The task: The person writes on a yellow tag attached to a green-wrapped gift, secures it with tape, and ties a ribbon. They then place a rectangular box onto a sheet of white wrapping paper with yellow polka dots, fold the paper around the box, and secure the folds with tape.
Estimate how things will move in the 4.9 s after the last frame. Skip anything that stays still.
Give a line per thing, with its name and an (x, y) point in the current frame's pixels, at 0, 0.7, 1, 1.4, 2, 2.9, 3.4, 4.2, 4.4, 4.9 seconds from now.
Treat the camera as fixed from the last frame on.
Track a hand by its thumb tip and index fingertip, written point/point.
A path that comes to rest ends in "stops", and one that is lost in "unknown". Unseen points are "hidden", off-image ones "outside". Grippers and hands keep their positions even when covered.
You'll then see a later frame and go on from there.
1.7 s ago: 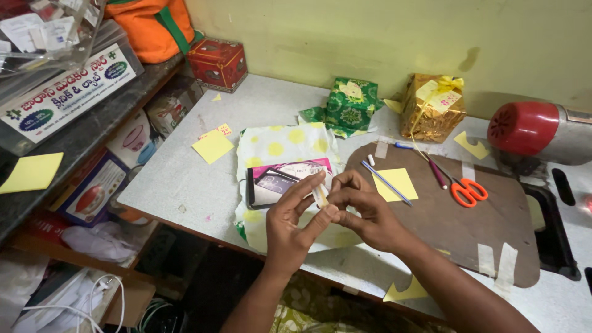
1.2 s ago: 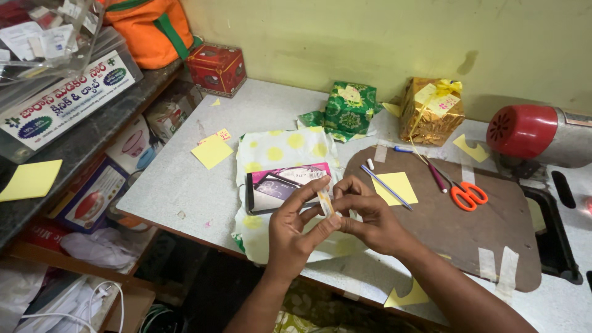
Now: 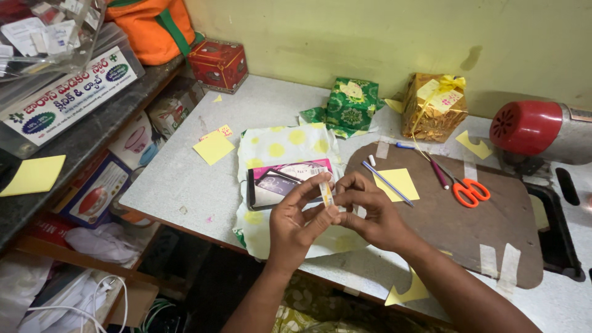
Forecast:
small roll of clear tape: (327, 195) (323, 208) (322, 209) (321, 211) (321, 212) (322, 210) (320, 213) (328, 201) stops
left hand: (333, 208)/(328, 176) (314, 215)/(320, 200) (315, 219)/(320, 199) (317, 221)/(322, 208) (311, 208)/(322, 198) (319, 225)/(321, 178) (315, 213)/(325, 181) (318, 212)/(317, 199) (320, 212)/(317, 204) (324, 215)/(312, 209)
right hand: (334, 223)/(331, 208) (322, 227)/(330, 216) (321, 227)/(330, 216) (322, 231)/(324, 216) (320, 232)/(324, 219) (326, 230)/(329, 223) (322, 233)/(327, 225) (326, 221)/(333, 209) stops

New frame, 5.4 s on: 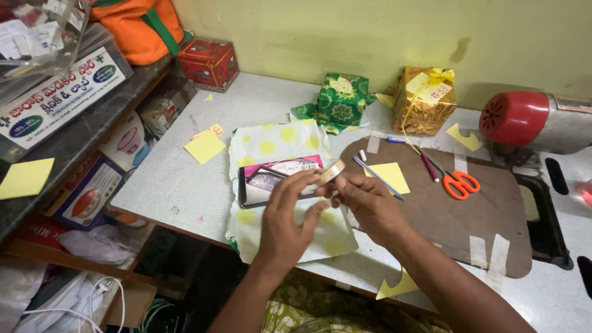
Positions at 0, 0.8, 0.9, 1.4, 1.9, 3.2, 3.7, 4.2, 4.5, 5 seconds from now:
small roll of clear tape: (331, 173) (362, 191) (376, 193) (392, 190) (391, 193) (388, 193) (387, 197) (387, 199) (391, 201) (402, 213)
left hand: (330, 201)/(317, 172) (338, 193)/(362, 182) (366, 195)/(381, 185) (378, 186)/(402, 177) (376, 188)/(399, 180) (381, 181)/(391, 176) (372, 188)/(392, 179) (382, 185)/(390, 179) (374, 198)/(392, 179) (400, 211)/(404, 187)
right hand: (341, 185)/(323, 182) (370, 195)/(361, 194) (380, 193)/(368, 201) (402, 191)/(389, 196) (402, 195)/(390, 202) (414, 196)/(411, 181) (406, 205)/(407, 192) (397, 210)/(403, 195) (415, 194)/(422, 182) (414, 201)/(427, 189)

